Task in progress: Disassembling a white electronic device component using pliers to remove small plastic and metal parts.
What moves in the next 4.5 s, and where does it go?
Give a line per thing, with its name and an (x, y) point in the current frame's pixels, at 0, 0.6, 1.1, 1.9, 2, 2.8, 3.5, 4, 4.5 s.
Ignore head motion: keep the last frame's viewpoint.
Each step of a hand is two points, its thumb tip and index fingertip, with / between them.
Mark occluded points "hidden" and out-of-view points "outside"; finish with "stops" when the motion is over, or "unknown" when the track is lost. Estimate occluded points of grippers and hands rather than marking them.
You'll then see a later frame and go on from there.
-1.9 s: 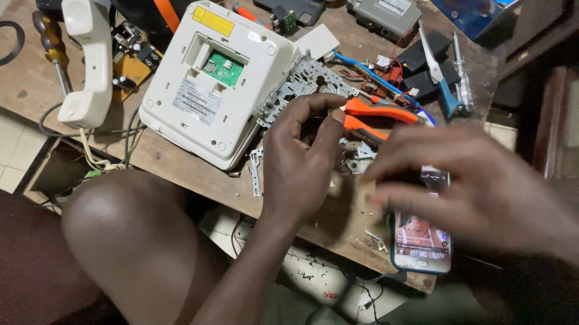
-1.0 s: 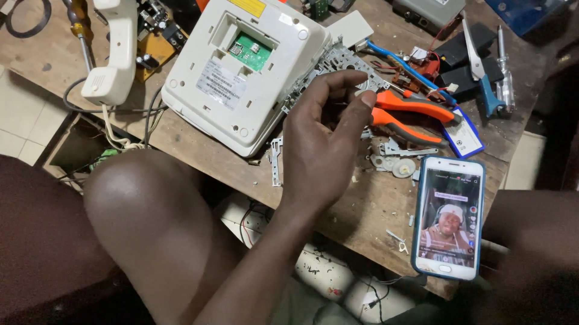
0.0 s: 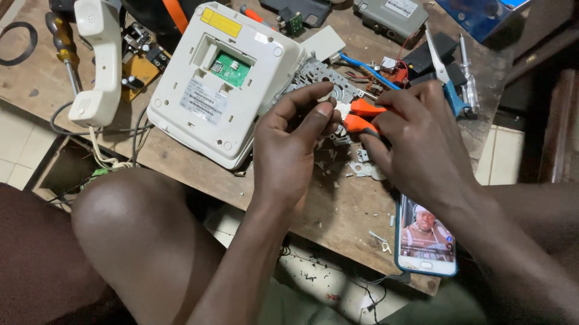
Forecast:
orange-handled pliers: (360, 116) (381, 123) (369, 140) (379, 141) (378, 142) (370, 144) (374, 144) stops
small white plastic gear: (332, 101) (301, 79) (308, 81) hidden hidden hidden (321, 84) (321, 84) (328, 93)
left hand: (329, 108)/(329, 87) (298, 89)/(301, 75) (304, 89)/(298, 85) (322, 95)/(324, 75) (328, 96)/(329, 78) (306, 91)/(308, 94) (318, 99)/(314, 80) (315, 99)/(312, 81) (322, 99)/(324, 89)
right hand: (360, 141)/(377, 116) (398, 123)/(398, 158) (383, 142)/(383, 177) (394, 148)/(366, 165) (393, 143)/(361, 159) (362, 162)/(382, 165) (387, 153)/(345, 157) (387, 162)/(344, 154) (389, 164)/(346, 151)

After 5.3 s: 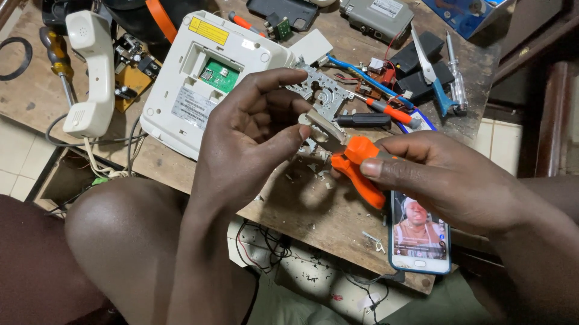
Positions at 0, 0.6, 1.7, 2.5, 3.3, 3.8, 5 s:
orange-handled pliers: (355, 157) (353, 161) (359, 149) (338, 160) (319, 176) (317, 177) (348, 145)
small white plastic gear: (305, 119) (302, 126) hidden hidden (295, 154) (293, 155) hidden
left hand: (309, 130)/(306, 77) (303, 136)/(311, 81) (235, 107)/(243, 100) (211, 89)/(283, 57) (220, 90)/(313, 81) (228, 91)/(312, 94) (320, 94)/(329, 76)
right hand: (366, 168)/(361, 196) (363, 168)/(373, 199) (363, 152)/(338, 170) (345, 168)/(321, 180) (323, 178)/(302, 197) (320, 176)/(298, 199) (357, 151)/(325, 164)

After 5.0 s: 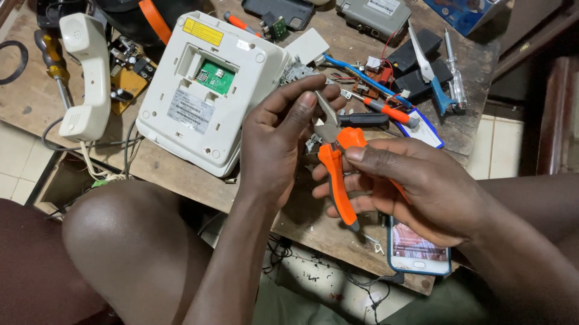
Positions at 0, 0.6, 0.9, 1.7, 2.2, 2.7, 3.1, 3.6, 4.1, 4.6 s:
orange-handled pliers: (342, 149) (343, 147) (344, 143) (318, 139) (312, 148) (337, 181) stops
small white plastic gear: hidden hidden hidden (247, 118) (281, 125) (322, 134) (341, 113) (343, 113) (349, 117) (349, 116)
left hand: (313, 97)/(323, 78) (261, 90)/(265, 82) (237, 99)/(239, 105) (244, 100)/(248, 78) (265, 110)/(269, 65) (310, 104)/(340, 72) (327, 114)/(336, 106) (345, 120)/(345, 106) (339, 121)/(349, 107) (350, 127)/(349, 105)
right hand: (352, 153)/(321, 167) (341, 162)/(324, 159) (338, 161)/(336, 168) (306, 181)/(326, 157) (300, 192)/(323, 168) (333, 142)/(324, 123) (346, 118)/(349, 113) (355, 115)/(354, 104) (357, 119)/(361, 115) (364, 116)/(362, 112)

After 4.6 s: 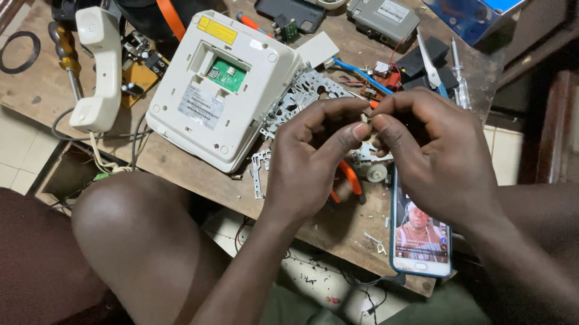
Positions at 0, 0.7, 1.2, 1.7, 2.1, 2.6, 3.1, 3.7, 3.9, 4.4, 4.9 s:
left hand: (367, 128)/(367, 107) (359, 124)/(343, 156) (364, 121)/(337, 167) (353, 118)/(343, 169) (356, 117)/(337, 163) (359, 121)/(354, 157) (360, 119)/(344, 162) (350, 119)/(343, 162) (367, 121)/(339, 165) (371, 123)/(348, 162) (370, 124)/(375, 138)
right hand: (380, 119)/(377, 115) (366, 141)/(361, 133) (359, 147)/(361, 160) (362, 141)/(363, 148) (362, 142)/(365, 151) (366, 136)/(368, 146) (366, 141)/(366, 148) (365, 140)/(366, 146) (370, 139)/(373, 148) (372, 139)/(374, 149) (378, 128)/(379, 133)

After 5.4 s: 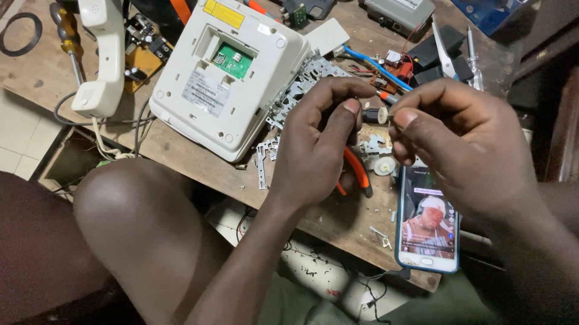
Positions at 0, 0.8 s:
left hand: (354, 103)/(374, 94) (391, 129)/(394, 101)
right hand: (397, 116)/(394, 122) (406, 111)/(399, 110)

